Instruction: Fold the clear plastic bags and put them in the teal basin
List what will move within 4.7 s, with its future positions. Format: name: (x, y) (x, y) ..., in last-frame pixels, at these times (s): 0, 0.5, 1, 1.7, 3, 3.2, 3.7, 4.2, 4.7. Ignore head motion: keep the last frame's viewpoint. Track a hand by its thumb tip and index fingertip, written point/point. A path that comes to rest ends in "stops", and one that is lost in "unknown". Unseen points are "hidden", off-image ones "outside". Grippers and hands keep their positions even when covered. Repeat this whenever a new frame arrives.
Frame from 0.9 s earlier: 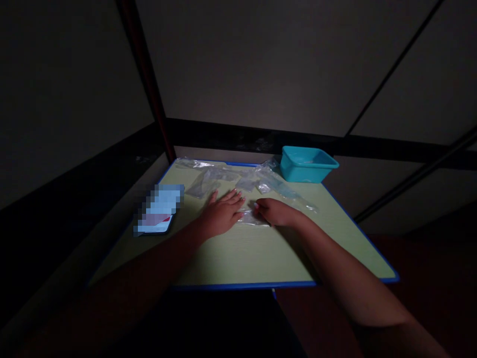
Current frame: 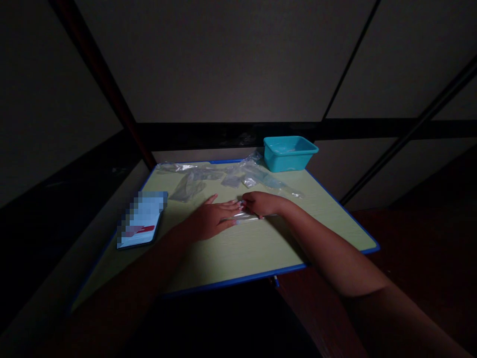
left hand: (235, 222)/(244, 212) (234, 229)/(242, 214) (230, 209)/(236, 197) (224, 218)/(235, 206) (238, 218)/(240, 197) (236, 219)/(240, 202) (235, 222)/(238, 203) unknown
right hand: (246, 207)/(247, 211) (248, 208)/(246, 211) (239, 207)/(244, 217) (233, 208)/(239, 218) (241, 208)/(240, 214) (239, 206)/(244, 214) (247, 199)/(267, 215) (245, 192)/(249, 202) (247, 197)/(259, 211)

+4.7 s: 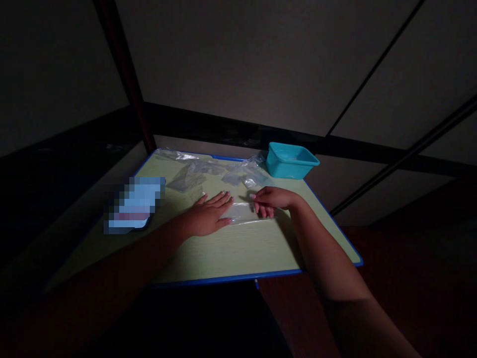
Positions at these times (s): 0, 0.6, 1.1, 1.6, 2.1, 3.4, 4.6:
right hand: (247, 197)/(256, 212) (243, 209)/(260, 224) (243, 206)/(250, 211) (251, 201)/(253, 201) (258, 216)/(259, 203) (265, 213)/(265, 212) (263, 196)/(265, 199)

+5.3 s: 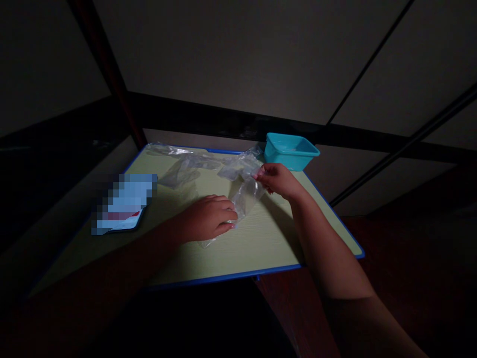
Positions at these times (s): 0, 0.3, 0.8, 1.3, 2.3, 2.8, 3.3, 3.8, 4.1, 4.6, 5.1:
clear plastic bag: (237, 205) (238, 205) (238, 205) (238, 205) (233, 206) (235, 204) (233, 208) (223, 216) (221, 216) (217, 216) (216, 210)
left hand: (234, 225)/(237, 222) (234, 224)/(237, 222) (234, 225)/(238, 222) (234, 224)/(239, 221) (233, 223)/(240, 219) (232, 226)/(240, 218) (232, 223)/(241, 218) (224, 186)/(223, 193) (226, 207)/(226, 195) (222, 205)/(223, 195) (215, 199)/(221, 194)
right hand: (250, 176)/(260, 180) (248, 176)/(259, 180) (245, 180)/(253, 183) (255, 165)/(240, 185) (231, 213)/(227, 213) (234, 200)/(231, 211) (232, 207)/(225, 195) (236, 216)/(224, 190) (233, 217)/(226, 190) (229, 210)/(224, 185) (225, 213)/(222, 187)

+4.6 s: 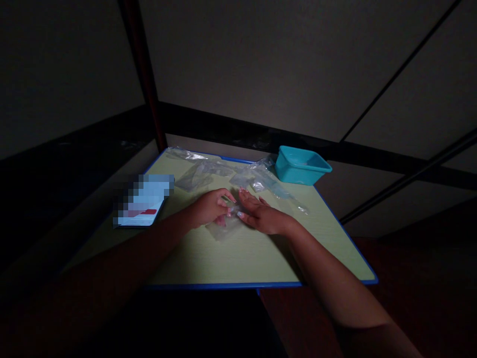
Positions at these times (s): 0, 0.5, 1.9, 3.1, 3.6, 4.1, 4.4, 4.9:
clear plastic bag: (227, 222) (226, 216) (228, 218) (235, 221) (236, 218) (235, 214) stops
left hand: (233, 211)/(234, 202) (226, 205)/(232, 200) (237, 202)/(236, 202) (224, 207)/(232, 203) (219, 205)/(230, 204) (217, 202)/(229, 201) (227, 196)/(231, 187) unknown
right hand: (239, 217)/(236, 192) (235, 220)/(233, 194) (237, 210)/(231, 205) (240, 210)/(239, 211) (243, 207)/(242, 210) stops

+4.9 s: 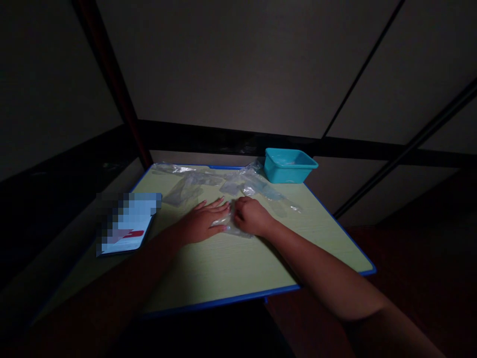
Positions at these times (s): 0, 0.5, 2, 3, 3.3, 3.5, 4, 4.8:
right hand: (237, 216)/(236, 214) (236, 214)/(243, 222) (236, 210)/(246, 225) (235, 223)/(242, 225) (235, 225)/(242, 223) (236, 228)/(242, 224) (233, 235)/(240, 240) (231, 228)/(237, 230)

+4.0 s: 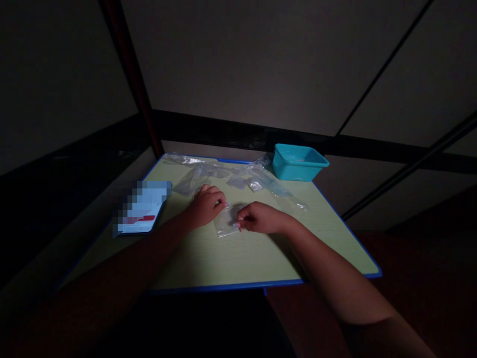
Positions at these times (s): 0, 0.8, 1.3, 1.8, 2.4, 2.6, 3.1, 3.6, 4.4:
clear plastic bag: (230, 222) (230, 222) (235, 220) (239, 216) (241, 218) stops
left hand: (225, 204)/(224, 207) (226, 211)/(224, 211) (234, 210)/(235, 202) (237, 226)/(243, 207) unknown
right hand: (238, 227)/(244, 232) (236, 220)/(242, 223) (241, 205)/(246, 215) (243, 203)/(244, 211) (247, 196)/(247, 209) (247, 195)/(246, 205) (253, 189)/(250, 195) (250, 196)/(254, 206) (249, 208)/(259, 212)

